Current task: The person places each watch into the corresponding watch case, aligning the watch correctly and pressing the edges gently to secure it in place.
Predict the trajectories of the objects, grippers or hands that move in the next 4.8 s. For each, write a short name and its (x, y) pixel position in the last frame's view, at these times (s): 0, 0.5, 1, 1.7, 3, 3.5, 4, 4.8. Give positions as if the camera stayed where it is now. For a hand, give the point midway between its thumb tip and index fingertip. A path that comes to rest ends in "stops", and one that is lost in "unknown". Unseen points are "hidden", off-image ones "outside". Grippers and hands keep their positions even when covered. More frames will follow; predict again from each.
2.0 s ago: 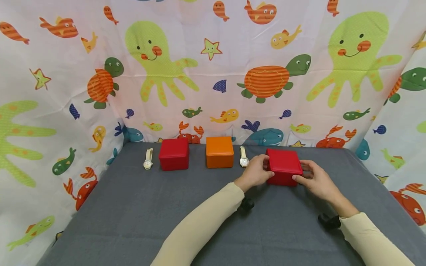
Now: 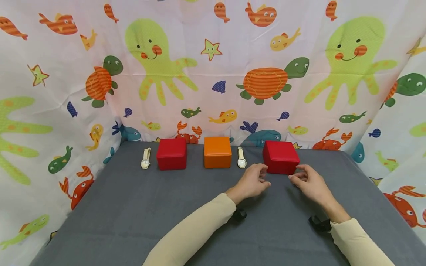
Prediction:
orange watch case: (218, 152) (218, 152) (218, 152) (217, 153) (217, 160) (218, 164) stops
left hand: (270, 175) (254, 179) (226, 167) (210, 156) (210, 164) (210, 169) stops
right hand: (293, 170) (266, 177) (246, 169) (228, 156) (228, 163) (229, 168) (228, 171) (231, 167)

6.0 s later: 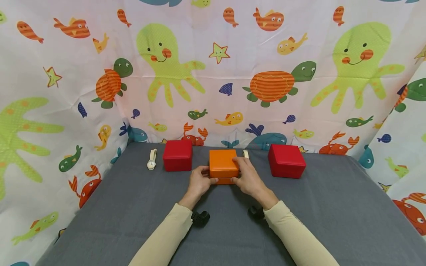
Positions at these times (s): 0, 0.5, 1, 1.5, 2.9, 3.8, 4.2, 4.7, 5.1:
orange watch case: (224, 167) (224, 167) (223, 167) (223, 167) (223, 166) (223, 163) (223, 161) (223, 158) (223, 158)
right hand: (233, 168) (233, 168) (232, 170) (231, 173) (233, 164) (231, 146) (231, 140) (230, 136) (232, 135)

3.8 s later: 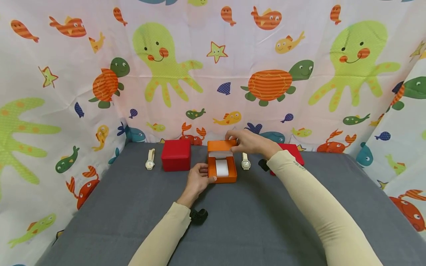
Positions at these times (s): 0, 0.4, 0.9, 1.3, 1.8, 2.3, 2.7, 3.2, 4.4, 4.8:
left hand: (214, 171) (214, 171) (214, 170) (214, 170) (213, 165) (220, 165) (223, 166) (225, 166) (225, 162) (226, 163)
right hand: (229, 146) (229, 140) (228, 135) (231, 134) (239, 141) (244, 152) (246, 157) (245, 159) stops

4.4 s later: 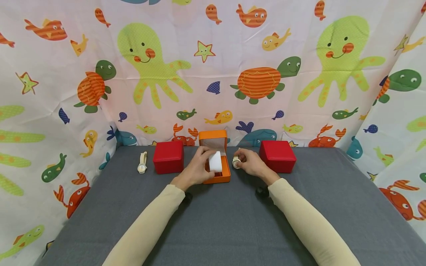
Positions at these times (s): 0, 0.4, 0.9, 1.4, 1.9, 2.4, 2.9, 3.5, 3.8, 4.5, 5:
cream square-faced watch: (236, 163) (237, 162) (237, 162) (236, 165) (233, 171) (228, 169) (227, 165) (228, 164) (227, 163) (226, 162) (229, 171)
white watch cushion: (215, 162) (216, 164) (222, 166) (225, 172) (223, 173) (220, 169) (220, 166) (220, 166) (219, 165) (218, 164) (221, 167)
left hand: (218, 162) (219, 163) (224, 164) (224, 170) (223, 170) (222, 166) stops
right hand: (236, 159) (237, 159) (238, 159) (238, 160) (235, 166) (231, 166) stops

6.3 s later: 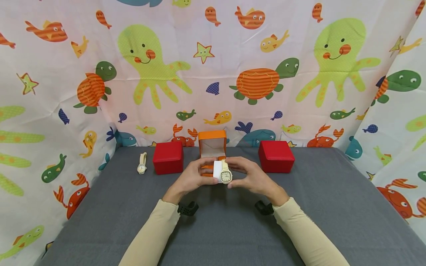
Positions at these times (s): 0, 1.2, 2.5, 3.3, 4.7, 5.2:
cream square-faced watch: (226, 175) (226, 175) (225, 170) (224, 169) (213, 164) (213, 164)
white watch cushion: (220, 171) (224, 172) (224, 173) (223, 170) (213, 166) (213, 165)
right hand: (227, 173) (227, 173) (227, 170) (227, 171) (217, 165) (217, 164)

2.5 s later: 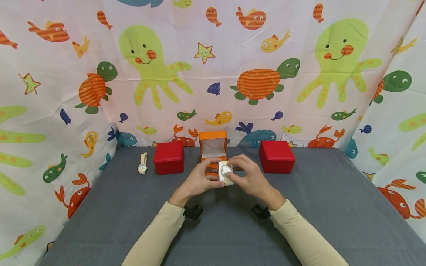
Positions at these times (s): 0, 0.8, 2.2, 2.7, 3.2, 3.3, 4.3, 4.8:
cream square-faced watch: (226, 171) (225, 169) (213, 163) (213, 163) (214, 165) (215, 164) (215, 163) (216, 168)
white watch cushion: (224, 173) (224, 170) (213, 166) (213, 165) (214, 167) (215, 167) (215, 165) (215, 170)
left hand: (224, 170) (223, 168) (214, 165) (214, 164) (216, 166) (216, 167) (216, 165) (211, 168)
right hand: (228, 171) (228, 171) (217, 165) (217, 164) (218, 166) (218, 166) (220, 161) (224, 139)

